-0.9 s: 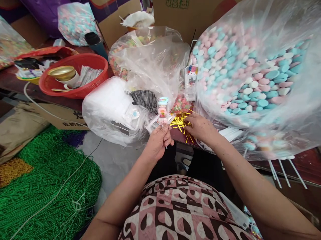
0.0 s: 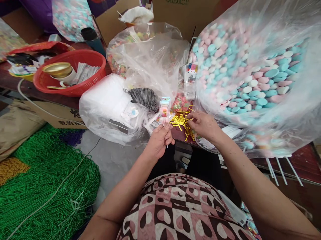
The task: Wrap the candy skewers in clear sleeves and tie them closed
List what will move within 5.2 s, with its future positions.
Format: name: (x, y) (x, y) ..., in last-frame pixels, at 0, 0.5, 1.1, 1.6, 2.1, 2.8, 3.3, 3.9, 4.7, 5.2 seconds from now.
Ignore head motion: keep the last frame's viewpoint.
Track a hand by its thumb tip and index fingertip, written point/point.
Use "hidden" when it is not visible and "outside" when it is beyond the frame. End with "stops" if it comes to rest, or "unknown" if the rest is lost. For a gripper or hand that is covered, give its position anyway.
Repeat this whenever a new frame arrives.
wrapped candy skewer: (164, 111) (166, 112) (185, 114) (187, 114) (211, 131) (200, 117) (215, 131) (203, 126) hidden hidden
gold twist tie: hidden (186, 119) (183, 130) (188, 131) (197, 149) (193, 134) hidden hidden hidden hidden
right hand: (190, 120)/(186, 119) (189, 118)/(187, 120) (186, 128)/(184, 130) (189, 130)/(188, 133) (203, 148)/(190, 141) (197, 134)/(194, 135) (219, 129)/(217, 131) (208, 147)/(205, 151) unknown

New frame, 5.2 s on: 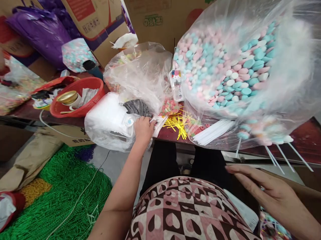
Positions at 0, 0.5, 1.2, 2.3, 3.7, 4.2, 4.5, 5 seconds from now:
clear printed sleeve: hidden (161, 119) (203, 143) (233, 150) hidden (221, 147) stops
blue-topped candy skewer: hidden hidden hidden hidden (266, 131) (235, 123) (237, 122) (268, 117)
left hand: (155, 120)/(151, 121) (158, 121)/(160, 122) (195, 141)/(193, 143) (222, 139)/(212, 148) unknown
right hand: (237, 178)/(230, 170) (222, 168)/(221, 187) (210, 142)/(211, 130) (262, 145)/(254, 137) (285, 158)/(271, 156) (242, 149)/(235, 149) (235, 146)/(231, 148) (261, 148)/(254, 149)

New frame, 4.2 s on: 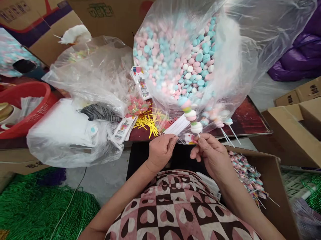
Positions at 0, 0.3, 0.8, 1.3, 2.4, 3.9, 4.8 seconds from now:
clear printed sleeve: (185, 139) (183, 140) (184, 138) (183, 140) (185, 139) (168, 134) (179, 146)
blue-topped candy skewer: (191, 115) (192, 113) (211, 107) (194, 117) (214, 109) (214, 134) (203, 154)
left hand: (176, 138)/(177, 139) (173, 136)/(172, 146) (170, 136)/(170, 145) (173, 140)/(173, 145) (174, 139)/(173, 145) (160, 132)/(161, 145) (166, 138)/(164, 148)
right hand: (198, 138)/(194, 139) (193, 136)/(192, 138) (209, 134)/(206, 136) (205, 137)/(201, 137) (212, 134)/(209, 134) (224, 153)/(219, 154) (234, 166)/(226, 167)

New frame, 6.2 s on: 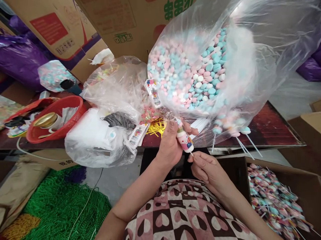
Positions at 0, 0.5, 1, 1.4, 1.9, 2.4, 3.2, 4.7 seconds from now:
clear printed sleeve: (182, 134) (179, 127) (183, 123) (180, 123) (173, 125) (183, 140) (160, 127) (133, 129)
blue-topped candy skewer: (184, 138) (180, 131) (183, 124) (181, 126) (175, 128) (183, 144) (159, 128) (134, 131)
left hand: (175, 119)/(183, 124) (183, 124)/(186, 129) (194, 137)/(191, 146) (194, 140)/(190, 149) (187, 135)/(190, 132) (185, 156)/(189, 166) (157, 141)/(159, 145) (139, 137)/(145, 141)
right hand: (194, 154)/(190, 160) (190, 150)/(188, 155) (200, 148)/(197, 138) (195, 147)/(191, 135) (187, 152)/(181, 145) (193, 144)/(187, 134) (160, 135)/(160, 129) (163, 126)/(166, 128)

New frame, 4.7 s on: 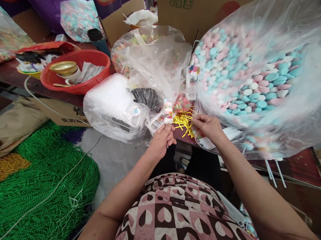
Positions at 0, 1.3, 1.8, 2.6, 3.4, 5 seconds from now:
clear printed sleeve: (168, 112) (199, 116) (218, 131) (216, 128) (212, 129) hidden
blue-topped candy skewer: (168, 114) (198, 118) (217, 133) (215, 129) (212, 130) hidden
gold twist tie: (190, 117) (194, 133) (205, 146) (204, 139) hidden hidden
left hand: (173, 122)/(174, 129) (194, 129)/(193, 139) (206, 143)/(201, 154) (206, 135)/(203, 141) (208, 131)/(202, 156) (157, 109)/(156, 113)
right hand: (192, 120)/(192, 123) (195, 130)/(196, 135) (206, 144)/(202, 142) (206, 139)/(206, 143) (216, 137)/(211, 141) (242, 186)/(234, 178)

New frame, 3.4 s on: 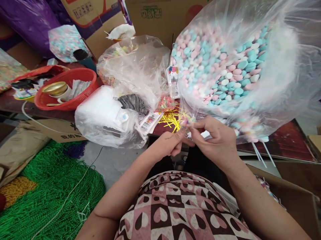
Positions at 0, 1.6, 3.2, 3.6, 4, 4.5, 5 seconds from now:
clear printed sleeve: hidden (149, 120) (176, 116) (184, 128) (191, 131) (202, 135) (219, 141)
clear printed sleeve: hidden hidden (168, 105) (179, 118) stops
left hand: (181, 124)/(183, 148) (142, 112)/(143, 116) (161, 113)/(161, 115) (175, 124)/(174, 128) (184, 127)/(179, 136) (194, 131)/(188, 136) (206, 132)/(202, 137)
right hand: (192, 129)/(188, 133) (227, 172)/(222, 166) (188, 115)/(186, 111) (191, 122)/(191, 110) (197, 125)/(197, 125) (208, 128)/(205, 129) (234, 134)/(226, 131)

